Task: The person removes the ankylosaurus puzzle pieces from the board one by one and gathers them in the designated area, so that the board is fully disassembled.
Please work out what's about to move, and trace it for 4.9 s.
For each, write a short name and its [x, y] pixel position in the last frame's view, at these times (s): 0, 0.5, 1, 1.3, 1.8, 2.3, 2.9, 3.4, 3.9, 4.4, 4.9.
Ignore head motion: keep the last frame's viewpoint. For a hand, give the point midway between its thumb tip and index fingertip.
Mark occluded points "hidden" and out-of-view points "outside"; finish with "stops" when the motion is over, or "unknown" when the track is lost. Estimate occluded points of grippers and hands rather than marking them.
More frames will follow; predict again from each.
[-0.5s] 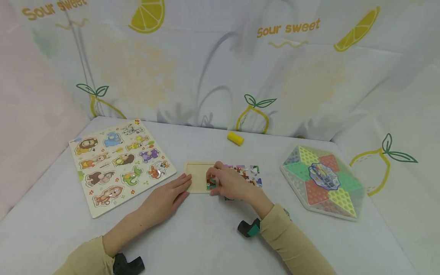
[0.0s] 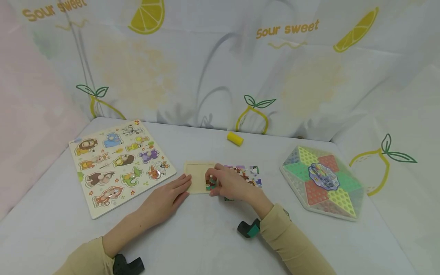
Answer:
green and brown corner puzzle piece: [211, 183] [212, 183] [220, 179] [247, 177] [263, 184] [261, 193] stops
right hand: [204, 189] [204, 190] [212, 186] [238, 182] [255, 189] [255, 198] stops

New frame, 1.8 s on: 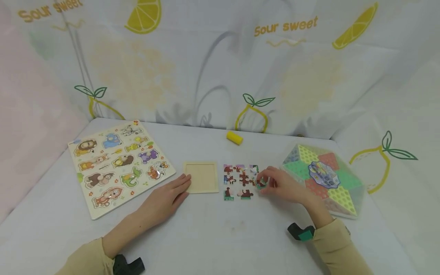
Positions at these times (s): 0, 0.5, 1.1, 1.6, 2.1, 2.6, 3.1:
green and brown corner puzzle piece: [263, 183] [261, 192] stops
right hand: [255, 188] [254, 197] stops

